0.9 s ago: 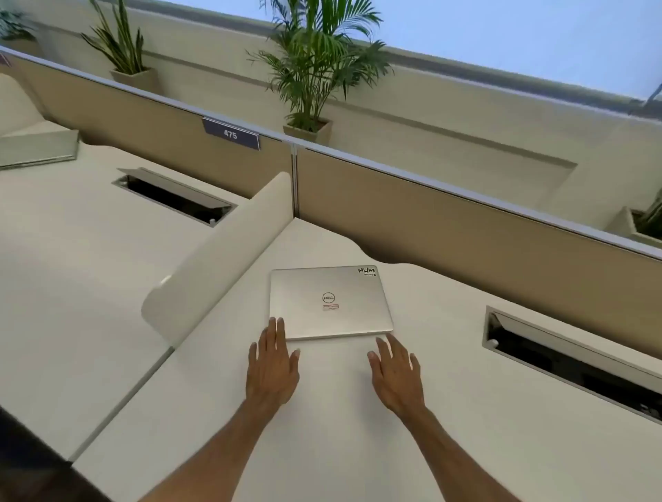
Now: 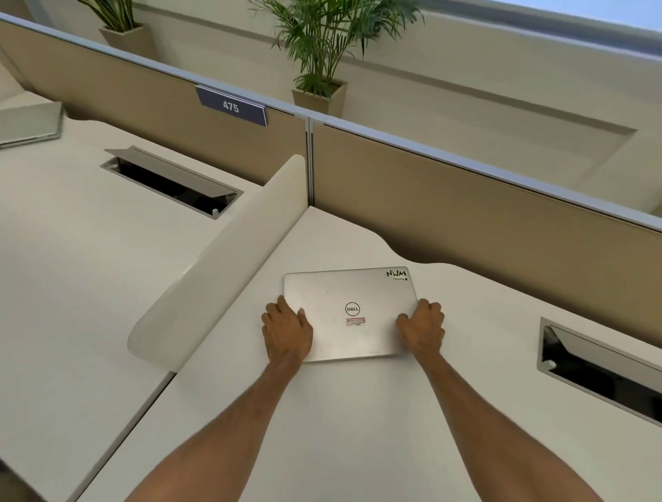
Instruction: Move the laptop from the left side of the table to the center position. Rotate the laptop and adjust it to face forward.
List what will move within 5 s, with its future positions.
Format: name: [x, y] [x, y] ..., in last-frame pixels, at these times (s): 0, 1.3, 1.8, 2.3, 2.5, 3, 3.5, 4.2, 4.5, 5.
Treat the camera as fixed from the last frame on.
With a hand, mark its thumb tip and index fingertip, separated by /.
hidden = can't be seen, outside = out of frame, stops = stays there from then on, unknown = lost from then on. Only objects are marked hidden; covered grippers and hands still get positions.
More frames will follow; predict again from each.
silver Dell laptop with stickers: [352, 311] [420, 424] outside outside outside outside outside outside outside outside
left hand: [300, 314]/[283, 306] [330, 393]/[320, 398] [436, 501]/[419, 498] outside outside outside outside outside outside outside
right hand: [405, 321]/[417, 314] [492, 431]/[493, 434] outside outside outside outside outside outside outside outside

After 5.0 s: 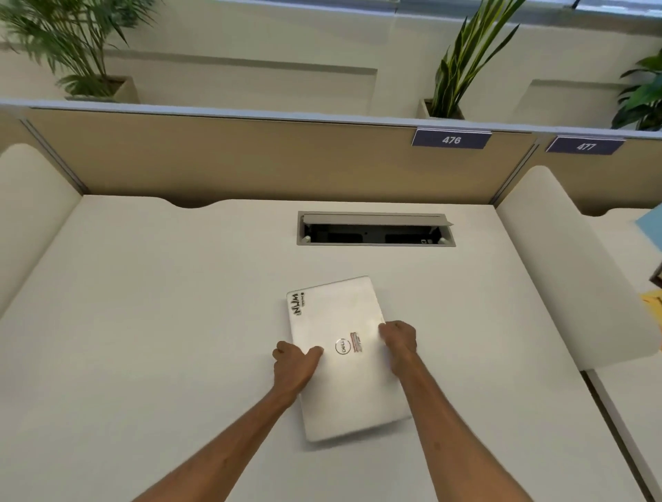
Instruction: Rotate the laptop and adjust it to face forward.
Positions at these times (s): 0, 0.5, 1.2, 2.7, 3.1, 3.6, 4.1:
silver Dell laptop with stickers: [344, 350] [345, 362] [344, 368] [361, 367] stops
left hand: [319, 347]/[289, 350] [341, 385]/[326, 405] [353, 403]/[336, 434] [302, 370]/[307, 353] [286, 371]/[305, 349] [290, 373]/[299, 349] [294, 372]/[298, 351]
right hand: [384, 335]/[379, 333] [360, 321]/[350, 319] [352, 324]/[348, 311] [420, 355]/[425, 349] [423, 358]/[427, 351] [426, 363]/[426, 355] [427, 362]/[428, 354]

